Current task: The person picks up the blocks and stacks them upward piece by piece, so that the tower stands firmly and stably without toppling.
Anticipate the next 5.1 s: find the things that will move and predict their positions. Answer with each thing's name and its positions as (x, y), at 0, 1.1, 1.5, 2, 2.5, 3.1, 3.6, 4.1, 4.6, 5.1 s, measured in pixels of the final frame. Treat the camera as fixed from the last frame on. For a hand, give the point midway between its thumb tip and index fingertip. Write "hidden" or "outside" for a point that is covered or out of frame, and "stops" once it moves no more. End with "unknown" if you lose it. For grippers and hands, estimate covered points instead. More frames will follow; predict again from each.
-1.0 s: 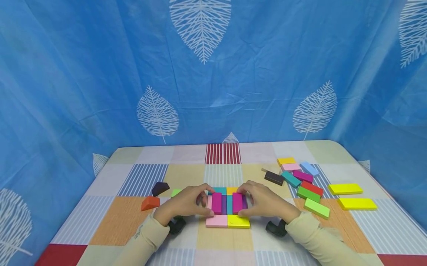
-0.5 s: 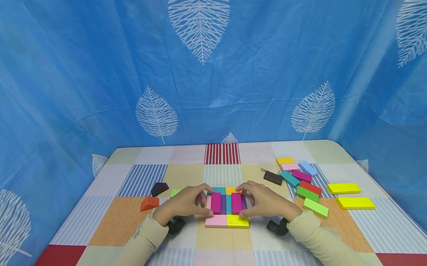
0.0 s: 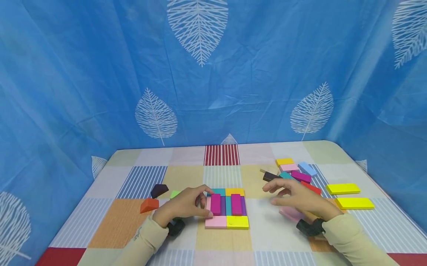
long yellow block: (355, 203) (355, 203) (355, 203) (347, 193) (315, 185) (281, 184) (261, 186) (244, 190) (231, 194) (226, 195)
right hand: (269, 197) (357, 198) (361, 205) (354, 197) (323, 189) (288, 186) (265, 189) (247, 192) (234, 195) (229, 197)

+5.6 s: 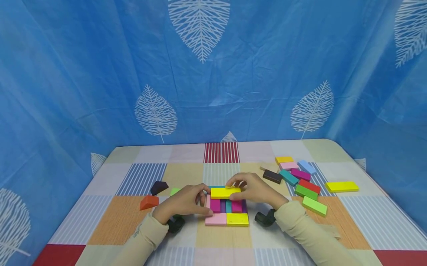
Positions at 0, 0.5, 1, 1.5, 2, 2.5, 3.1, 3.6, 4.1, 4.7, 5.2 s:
long yellow block: (342, 187) (342, 187) (342, 187) (342, 187) (345, 187) (339, 181) (320, 171) (298, 173) (276, 182) (252, 197) (235, 204)
right hand: (230, 192) (259, 180) (298, 170) (336, 169) (349, 185) (344, 182) (325, 172) (304, 174) (283, 183) (258, 198) (241, 206)

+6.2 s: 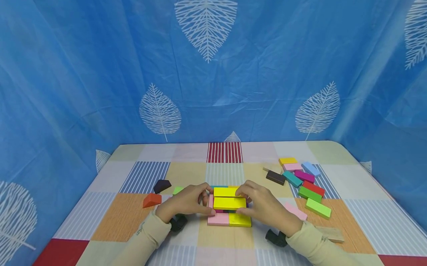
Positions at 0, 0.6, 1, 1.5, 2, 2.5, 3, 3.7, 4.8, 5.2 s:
dark brown block: (276, 177) (276, 177) (276, 177) (276, 177) (276, 177) (268, 187) (262, 183) (234, 195) (226, 195) (226, 195)
right hand: (238, 205) (243, 199) (242, 200) (251, 192) (282, 180) (271, 187) (264, 185) (236, 197) (231, 192) (260, 169)

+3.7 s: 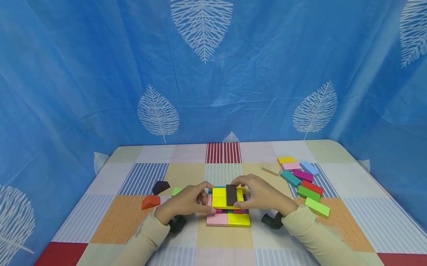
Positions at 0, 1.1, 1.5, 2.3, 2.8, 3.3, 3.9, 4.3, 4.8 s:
plain wooden block: (272, 169) (272, 169) (272, 169) (264, 177) (254, 187) (241, 191) (234, 195) stops
right hand: (234, 197) (229, 192) (258, 169) (265, 178) (258, 190) (244, 194) (238, 198) (237, 197) (256, 195)

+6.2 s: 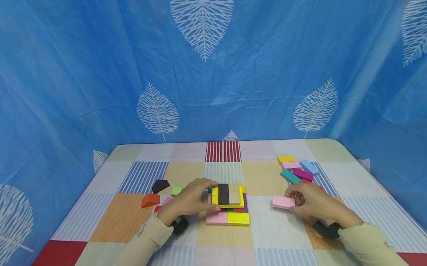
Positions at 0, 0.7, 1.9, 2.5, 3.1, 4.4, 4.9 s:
light pink block: (284, 202) (249, 186) (228, 186) stops
teal block: (290, 177) (290, 177) (290, 177) (290, 177) (290, 176) (243, 191) (231, 198)
right hand: (289, 207) (255, 190) (235, 189) (273, 173) (295, 180) (251, 193) (239, 201)

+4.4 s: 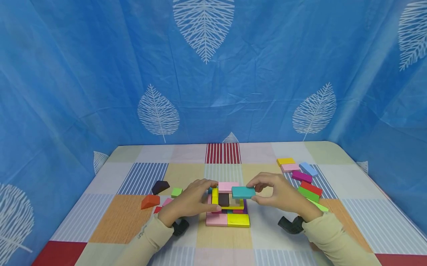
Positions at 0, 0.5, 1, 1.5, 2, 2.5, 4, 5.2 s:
teal block: (244, 192) (232, 199) (230, 197) stops
light pink block: (290, 168) (290, 168) (290, 168) (290, 168) (290, 168) (289, 167) (241, 178) (229, 183)
right hand: (251, 194) (239, 202) (237, 200) (238, 193) (251, 180) (289, 169) (246, 181) (235, 186)

